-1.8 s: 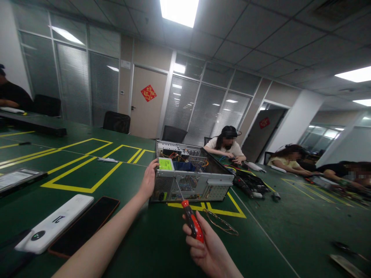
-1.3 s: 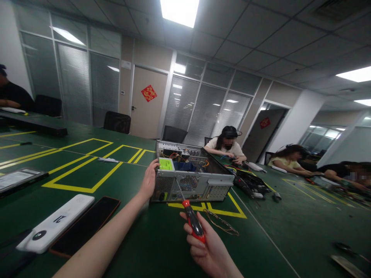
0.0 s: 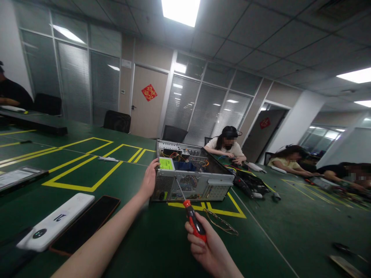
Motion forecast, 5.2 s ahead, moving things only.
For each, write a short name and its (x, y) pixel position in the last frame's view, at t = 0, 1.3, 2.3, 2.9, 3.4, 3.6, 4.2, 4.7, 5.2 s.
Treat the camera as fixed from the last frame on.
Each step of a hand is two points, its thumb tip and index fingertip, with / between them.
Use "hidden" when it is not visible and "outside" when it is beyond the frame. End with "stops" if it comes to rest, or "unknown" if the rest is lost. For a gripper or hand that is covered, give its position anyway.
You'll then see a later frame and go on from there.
red and black screwdriver: (191, 214) (167, 213) (170, 213) (170, 211) (164, 213) (170, 210) (164, 213) (172, 209) (162, 213)
right hand: (186, 209)/(191, 228) (171, 226)/(161, 213) (171, 215)/(160, 216) (175, 215)/(164, 222) (168, 231)/(156, 216) (173, 216)/(159, 217) (167, 234)/(157, 217) (166, 208)/(166, 222) (167, 221)/(157, 220)

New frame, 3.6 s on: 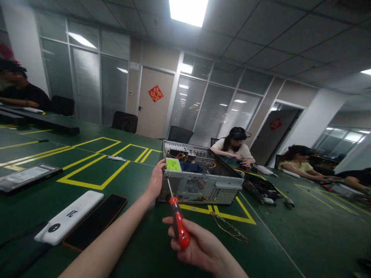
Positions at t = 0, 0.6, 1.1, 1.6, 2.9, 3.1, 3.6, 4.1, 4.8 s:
red and black screwdriver: (176, 212) (170, 215) (178, 211) (169, 215) (171, 212) (173, 213) (175, 214) (169, 216) (174, 215)
right hand: (179, 219)/(165, 219) (174, 237)/(164, 218) (173, 210)/(172, 224) (174, 224)/(163, 221) (175, 219)/(163, 225) (170, 218)/(166, 226) (165, 219)/(172, 227) (165, 224)/(160, 225) (169, 213)/(167, 221)

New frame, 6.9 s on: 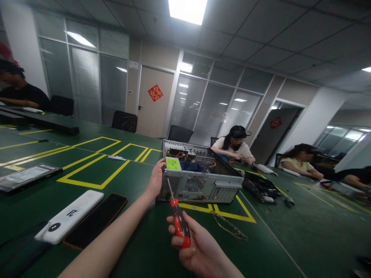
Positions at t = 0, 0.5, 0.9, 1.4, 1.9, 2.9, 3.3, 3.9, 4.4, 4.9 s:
right hand: (181, 212)/(169, 218) (174, 228)/(166, 219) (178, 219)/(169, 214) (172, 210)/(178, 221) (174, 208)/(173, 215) (181, 209)/(174, 215) (180, 208)/(179, 215) (178, 207)/(178, 215) (183, 207)/(178, 214) (180, 210)/(183, 215)

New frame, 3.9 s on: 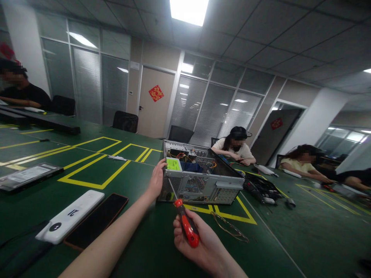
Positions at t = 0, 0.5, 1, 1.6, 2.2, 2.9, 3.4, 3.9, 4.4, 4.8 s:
red and black screwdriver: (182, 212) (182, 212) (183, 212) (183, 212) (183, 211) (165, 235) (166, 236) (166, 235) (164, 235) (156, 236)
right hand: (178, 208)/(179, 215) (183, 208)/(179, 215) (180, 210)/(184, 215) (176, 210)/(184, 218) (179, 206)/(182, 212) (157, 223)/(161, 237) (158, 226)/(162, 238) (163, 232)/(161, 238) (158, 225)/(158, 237) (154, 249)/(151, 234)

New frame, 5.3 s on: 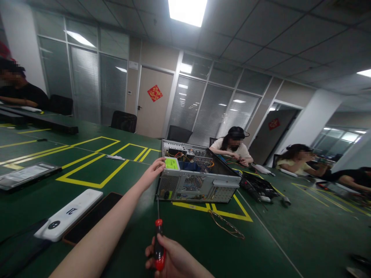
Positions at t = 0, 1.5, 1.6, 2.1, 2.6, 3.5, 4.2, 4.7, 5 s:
red and black screwdriver: (159, 233) (150, 232) (152, 232) (154, 234) (152, 232) (149, 233) (154, 235) (160, 233) (159, 233)
right hand: (148, 230)/(153, 243) (151, 261)/(142, 241) (149, 252)/(143, 246) (146, 250)/(143, 246) (149, 256)/(140, 249) (146, 262)/(139, 245) (142, 238)/(145, 245) (149, 226)/(150, 256) (154, 223)/(148, 237)

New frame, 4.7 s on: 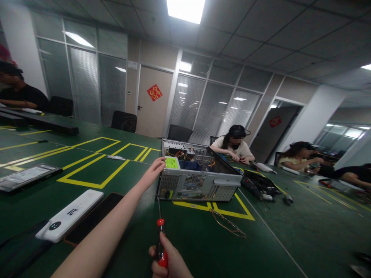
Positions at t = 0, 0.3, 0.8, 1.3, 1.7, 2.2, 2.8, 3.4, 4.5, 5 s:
right hand: (150, 225)/(152, 255) (155, 222)/(150, 237) (156, 223)/(153, 237) (152, 225)/(156, 243) (158, 222)/(156, 237) (161, 227)/(153, 235) (160, 230)/(154, 238) (156, 225)/(154, 237) (155, 224)/(152, 236) (159, 227)/(156, 239)

